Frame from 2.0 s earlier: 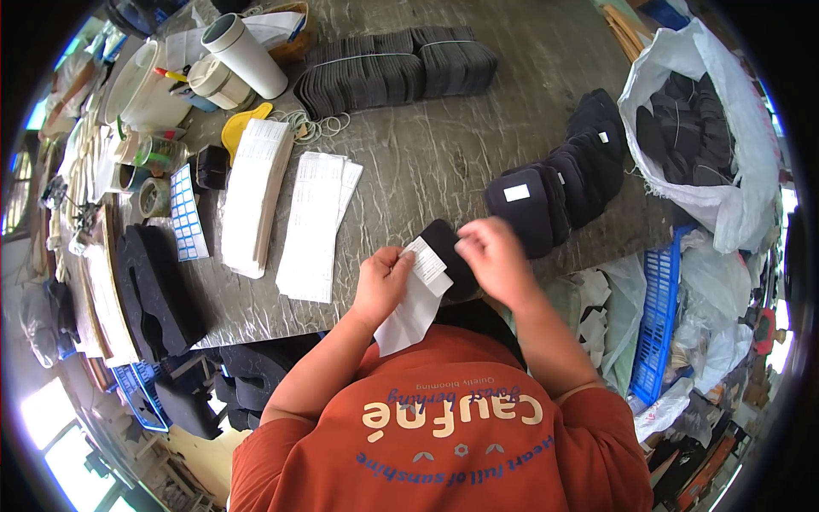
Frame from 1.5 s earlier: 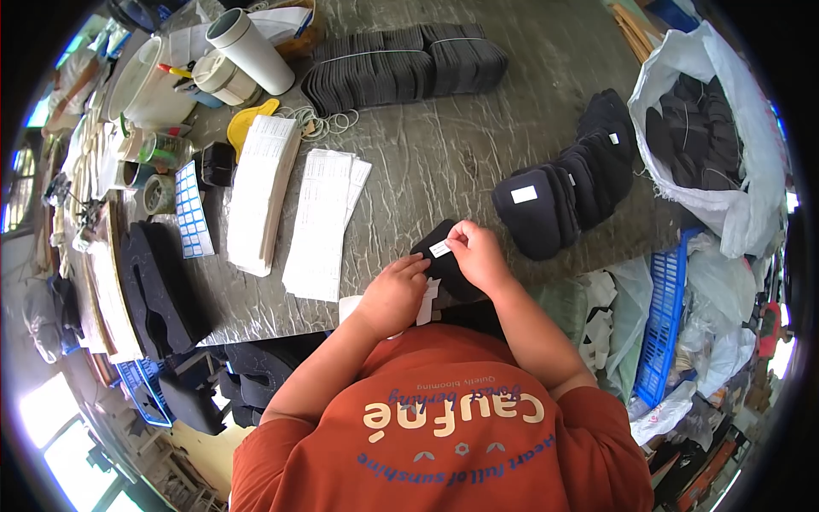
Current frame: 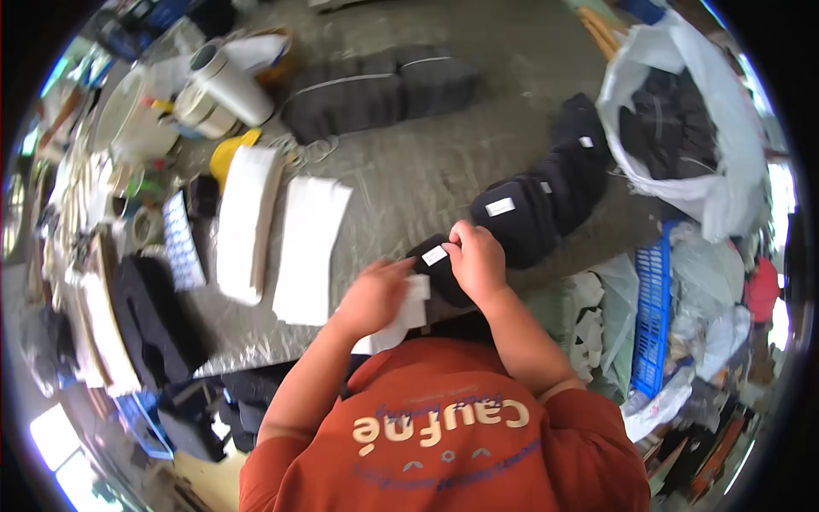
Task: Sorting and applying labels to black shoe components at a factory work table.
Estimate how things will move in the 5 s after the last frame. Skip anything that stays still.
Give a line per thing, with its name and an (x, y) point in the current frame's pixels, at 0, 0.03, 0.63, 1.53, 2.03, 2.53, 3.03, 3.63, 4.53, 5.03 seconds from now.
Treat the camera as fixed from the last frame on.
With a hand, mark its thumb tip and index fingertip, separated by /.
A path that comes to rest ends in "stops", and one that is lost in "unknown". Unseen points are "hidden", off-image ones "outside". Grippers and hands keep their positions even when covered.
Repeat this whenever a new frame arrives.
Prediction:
white label backing sheet: (402, 314) (396, 308) (349, 246) (346, 262) stops
large bundle of black shoe pieces: hidden hidden (699, 122) (697, 114) (650, 97) (432, 203) (409, 266) (413, 294) (420, 276) (406, 212)
pale rubber band: hidden hidden hidden hidden hidden (404, 221) (400, 283) (390, 307) (383, 298) hidden
black shoe piece: (443, 269) (452, 261) (514, 223) stops
small white label: (434, 255) (446, 246) (503, 208) stops
left hand: (400, 288)/(403, 282) (391, 281)/(396, 274) (317, 214)/(303, 198) (292, 266)/(271, 252) (540, 118)/(544, 107) (340, 196)/(339, 171) (384, 245)/(358, 219) (357, 265)/(357, 260) (351, 258)/(359, 246) (371, 294)/(372, 280)
right hand: (448, 244)/(459, 238) (454, 241)/(465, 235) (632, 150)/(643, 150) (696, 134)/(703, 134) (639, 165)/(663, 141) (501, 243)/(528, 167) (451, 320)/(462, 270) (372, 262)/(376, 239) (394, 262)/(404, 239) (425, 298)/(388, 265)

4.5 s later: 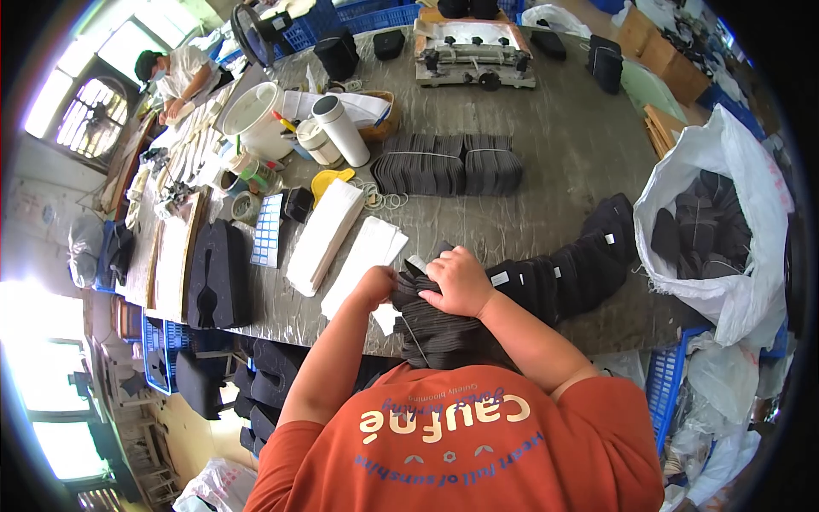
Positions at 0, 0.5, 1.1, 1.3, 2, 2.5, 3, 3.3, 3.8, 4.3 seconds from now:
white label backing sheet: (388, 312) (388, 312) (388, 312) (388, 312) (388, 312) (388, 312) (405, 287) (395, 293) (378, 282) (347, 311)
large bundle of black shoe pieces: (442, 320) (444, 265) (450, 261) (450, 261) (450, 260) (452, 247) (447, 235) stops
pale rubber band: (412, 335) hidden hidden hidden hidden hidden (370, 223) stops
small stack of plain black shoe pieces: hidden hidden hidden hidden (457, 303) (450, 309) (463, 338) (450, 320) (438, 315) (438, 315)
left hand: (396, 291)/(405, 284) (401, 323)/(406, 314) (376, 289)/(367, 251) (432, 346)/(446, 287) (424, 338)/(437, 269) (430, 309)/(444, 255) (411, 310)/(391, 287) (382, 304)/(385, 287) (350, 288)/(348, 241) (374, 303)/(371, 268)
right hand: (422, 298)/(435, 283) (439, 336)/(419, 302) (464, 328)/(482, 279) (496, 328)/(515, 284) (448, 343)/(482, 270) (420, 352)/(482, 307) (478, 333)/(502, 300) (469, 314)/(488, 278) (417, 276)/(413, 264) (379, 328)/(397, 280)

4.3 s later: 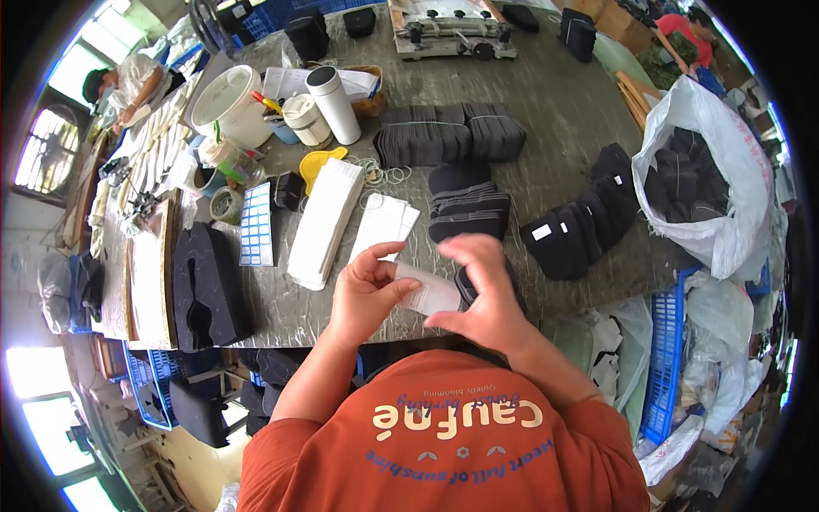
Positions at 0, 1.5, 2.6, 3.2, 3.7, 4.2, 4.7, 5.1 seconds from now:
white label backing sheet: (426, 289) (424, 302) (418, 305) (418, 309) (438, 279) (473, 289) (473, 322) (446, 299)
black shoe piece: hidden (492, 292) (492, 292) (490, 294) (494, 292) (548, 258) (554, 252) (554, 252)
small white label: hidden (489, 276) (487, 284) (487, 283) (488, 278) (544, 243) (549, 238) (549, 238)
small white label: hidden hidden hidden hidden hidden hidden (499, 279) (482, 284)
left hand: (413, 282)/(401, 245) (469, 328)/(464, 318) (465, 352)/(470, 325) (465, 358)/(469, 318) (480, 319)/(476, 311) (471, 303)/(465, 302) (466, 315)/(454, 311) (465, 325)/(460, 318)
right hand: (429, 307)/(444, 251) (501, 273)/(500, 273) (496, 281)/(496, 284) (496, 281)/(504, 264) (501, 274)/(511, 262) (557, 236)/(566, 231) (507, 274)/(508, 275) (493, 277)/(492, 278)

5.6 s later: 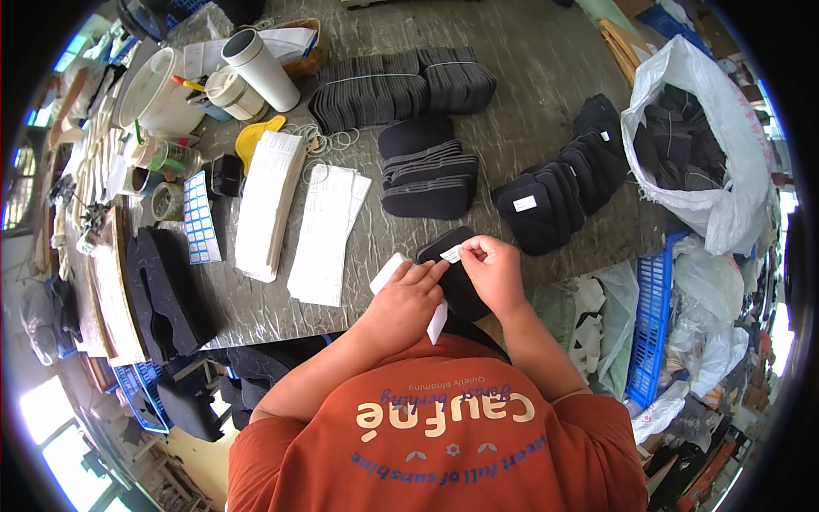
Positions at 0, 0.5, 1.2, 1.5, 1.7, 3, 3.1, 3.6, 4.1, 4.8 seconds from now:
white label backing sheet: (407, 292) (402, 289) (402, 293) (406, 292) (405, 291) (490, 280) (494, 293) hidden hidden hidden
black shoe piece: (457, 273) (457, 273) (456, 271) (459, 269) (460, 267) (529, 220) (529, 220) (529, 220) hidden hidden
small white label: (452, 255) (450, 256) (451, 253) (451, 250) (455, 246) (529, 205) (529, 205) (529, 205) (531, 195) hidden
stack of labeled black shoe pieces: (543, 205) (543, 205) (543, 205) (543, 205) (543, 205) (543, 205) (543, 205) (543, 205) (532, 199) (562, 222)
left hand: (425, 306)/(430, 295) (427, 302)/(428, 293) (428, 305)/(431, 291) (436, 296)/(436, 289) (439, 294)/(435, 289) (441, 307)/(468, 273) (434, 307)/(460, 262) (487, 263)/(464, 240) (499, 222)/(468, 199) (513, 258)/(541, 185)
right hand: (460, 251)/(461, 251) (458, 251)/(459, 253) (458, 250)/(475, 227) (463, 245)/(476, 235) (464, 239)/(476, 240) (513, 286)/(518, 280) (534, 291)/(534, 285) (598, 267)/(602, 267) (518, 215)/(560, 164) (542, 273)/(568, 214)

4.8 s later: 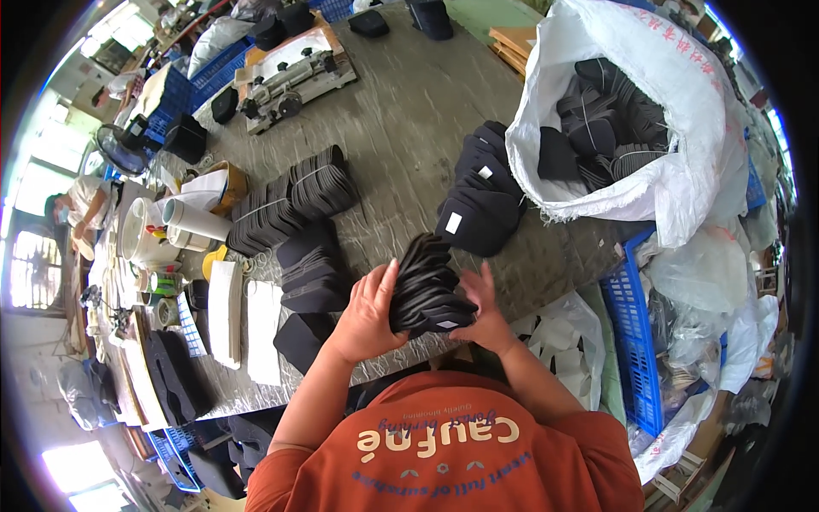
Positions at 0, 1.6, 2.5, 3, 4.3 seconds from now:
stack of labeled black shoe pieces: (426, 289) (410, 317) (419, 322) (417, 310) (421, 315)
left hand: (402, 331)/(394, 260) (391, 300)/(385, 290) (422, 360)/(400, 300) (417, 354)/(398, 297) (422, 348)/(396, 284)
right hand: (445, 336)/(473, 267) (443, 355)/(418, 273) (435, 322)/(425, 281) (442, 330)/(434, 269) (430, 349)/(419, 284)

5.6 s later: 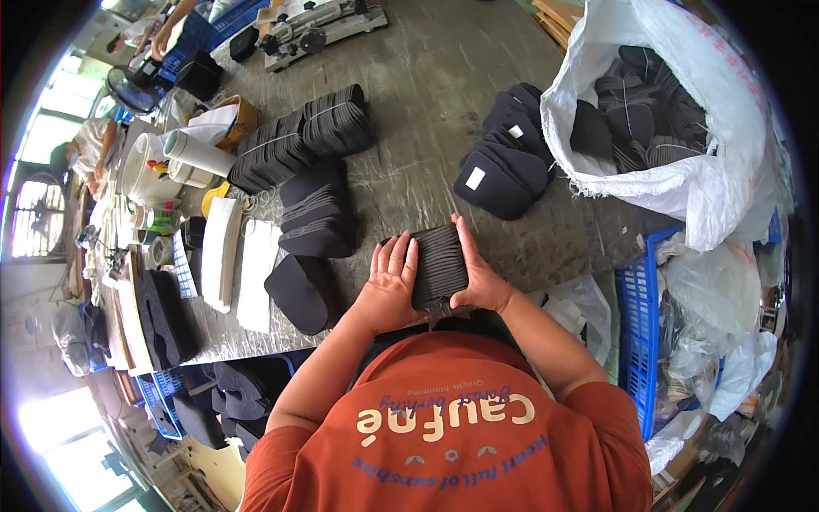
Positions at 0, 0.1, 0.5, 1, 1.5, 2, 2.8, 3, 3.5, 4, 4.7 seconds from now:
stack of labeled black shoe pieces: (436, 266) (437, 264) (404, 173) stops
stack of labeled black shoe pieces: (500, 178) (500, 178) (500, 178) (498, 180) (487, 193) (493, 229) (484, 251) (486, 249) (491, 260) (476, 225) (468, 210)
left hand: (425, 315)/(413, 242) (426, 311)/(413, 238) (394, 188)/(403, 174) (398, 172)/(369, 138) (483, 212)/(473, 217) (488, 234)/(453, 187) (474, 255)/(467, 196) (434, 203)/(462, 194) (464, 292)/(486, 220) (481, 229)/(464, 203) (472, 264)/(488, 236)
right hand: (450, 312)/(460, 218) (455, 310)/(459, 217) (503, 209)/(511, 179) (504, 164)/(514, 146) (482, 198)/(505, 137) (523, 243)/(505, 213) (480, 298)/(526, 226) (478, 294)/(536, 228) (479, 296)/(533, 236) (509, 218)/(533, 175) (511, 137)/(535, 92)

